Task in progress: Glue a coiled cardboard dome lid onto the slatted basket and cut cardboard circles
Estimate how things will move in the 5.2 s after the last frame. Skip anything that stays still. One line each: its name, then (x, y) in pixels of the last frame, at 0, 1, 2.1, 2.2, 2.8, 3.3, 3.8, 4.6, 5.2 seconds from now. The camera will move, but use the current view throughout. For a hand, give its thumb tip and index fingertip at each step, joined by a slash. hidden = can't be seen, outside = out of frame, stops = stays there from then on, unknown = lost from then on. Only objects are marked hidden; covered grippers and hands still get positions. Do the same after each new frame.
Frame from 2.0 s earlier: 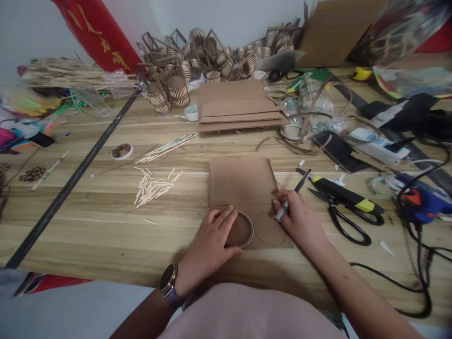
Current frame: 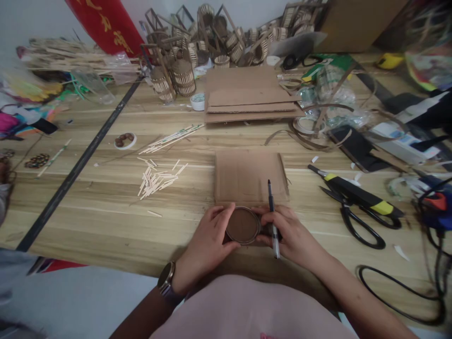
black and clear pen: (273, 219) (272, 219) (265, 221) (263, 221) (276, 222) (279, 221) (277, 222) (276, 223) (289, 218)
left hand: (234, 242)/(236, 205) (233, 241)/(238, 207) (226, 239)/(228, 204) (224, 239)/(227, 206) (237, 242)/(243, 212) (241, 245)/(245, 213) (242, 245)/(245, 214) (244, 246)/(246, 211) (246, 244)/(247, 210)
right hand: (259, 234)/(262, 228) (258, 235)/(259, 227) (252, 234)/(253, 228) (251, 234)/(251, 227) (264, 231)/(266, 231) (265, 233)/(267, 229) (264, 236)/(265, 230) (263, 236)/(265, 231) (272, 226)/(274, 222)

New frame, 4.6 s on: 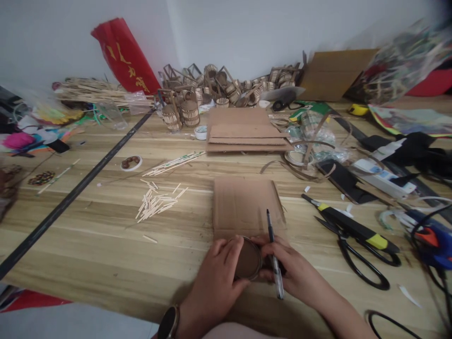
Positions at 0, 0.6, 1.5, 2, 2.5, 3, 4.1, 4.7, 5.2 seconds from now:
black and clear pen: (274, 254) (287, 250) (276, 255) (266, 246) (270, 263) (273, 289) (272, 267) (268, 256) (262, 248)
left hand: (242, 281)/(243, 240) (244, 279)/(244, 239) (247, 287)/(232, 224) (247, 286)/(231, 224) (246, 284)/(231, 224) (246, 280)/(232, 226) (244, 281)/(234, 229) stops
right hand: (262, 270)/(263, 264) (270, 257)/(272, 253) (255, 254)/(252, 254) (250, 247)/(246, 248) (252, 256)/(247, 257) (251, 277)/(245, 277) (253, 262)/(251, 268) (251, 255)/(252, 263) (245, 249)/(250, 259)

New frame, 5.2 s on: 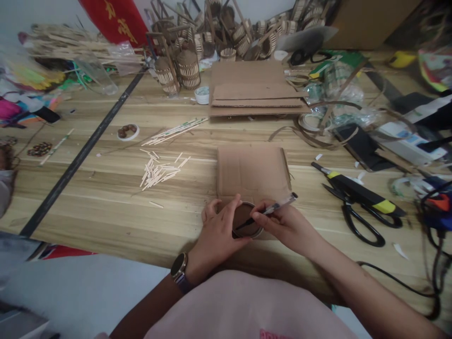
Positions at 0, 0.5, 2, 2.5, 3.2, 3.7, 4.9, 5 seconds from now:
black and clear pen: (267, 212) (271, 196) (295, 186) (271, 212) (281, 239) (279, 224) (244, 191) (242, 191)
right hand: (250, 212)/(254, 221) (255, 200)/(260, 209) (268, 193)/(269, 198) (257, 216)/(253, 216) (267, 232)/(257, 231) (266, 221)/(257, 221) (244, 202)/(247, 208) (241, 199)/(246, 204)

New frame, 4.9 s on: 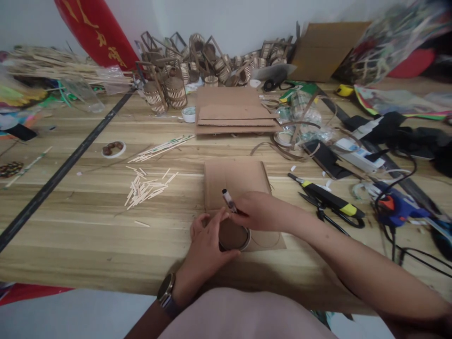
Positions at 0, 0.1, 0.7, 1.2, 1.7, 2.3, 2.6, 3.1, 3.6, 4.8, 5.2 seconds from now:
black and clear pen: (230, 203) (228, 204) (251, 217) (270, 244) (260, 245) (261, 240) (259, 252) (260, 242) (248, 211) (271, 266) (259, 238)
right hand: (230, 214)/(233, 220) (227, 211)/(233, 215) (239, 220)/(240, 224) (252, 233)/(246, 236) (242, 238)/(237, 238) (244, 236)/(239, 238) (243, 244)/(239, 249) (244, 237)/(242, 244) (235, 212)/(239, 218) (252, 247)/(255, 261) (242, 232)/(238, 234)

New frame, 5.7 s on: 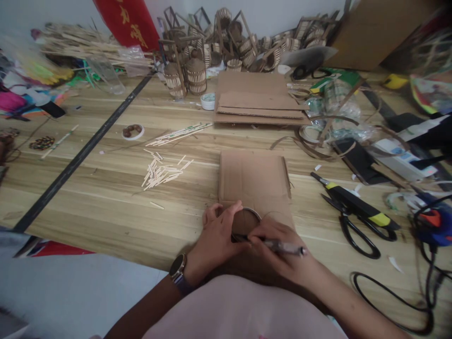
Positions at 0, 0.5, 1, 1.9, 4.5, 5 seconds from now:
round tape ring: (246, 225) (246, 226) (247, 226) (216, 194) (198, 190) (198, 190)
black and clear pen: (273, 245) (273, 237) (258, 201) (311, 201) stops
cardboard sheet with traced circles: (255, 194) (255, 194) (255, 194) (255, 194) (239, 193) (247, 176)
black scissors: (355, 224) (355, 224) (355, 224) (355, 224) hidden (407, 251)
left hand: (248, 246)/(239, 205) (247, 245)/(240, 205) (245, 245)/(239, 204) (218, 205)/(216, 186) (221, 212)/(222, 205) (213, 200)/(212, 192)
right hand: (254, 234)/(252, 243) (254, 231)/(250, 237) (247, 208)/(258, 220) (317, 204)/(300, 193) unknown

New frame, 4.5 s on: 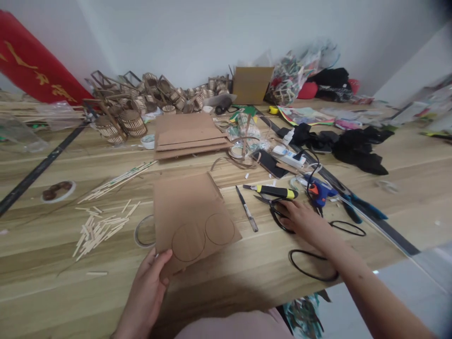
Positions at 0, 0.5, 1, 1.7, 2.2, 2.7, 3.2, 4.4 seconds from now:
cardboard sheet with traced circles: (192, 219) (193, 202) (203, 176) (182, 178) (199, 184) stops
black scissors: hidden (290, 220) (270, 223) (240, 227) (243, 232) (240, 233) stops
left hand: (172, 247)/(175, 239) (157, 239)/(159, 229) (159, 212)/(180, 194) (172, 208)/(175, 205) (182, 216)/(187, 209) unknown

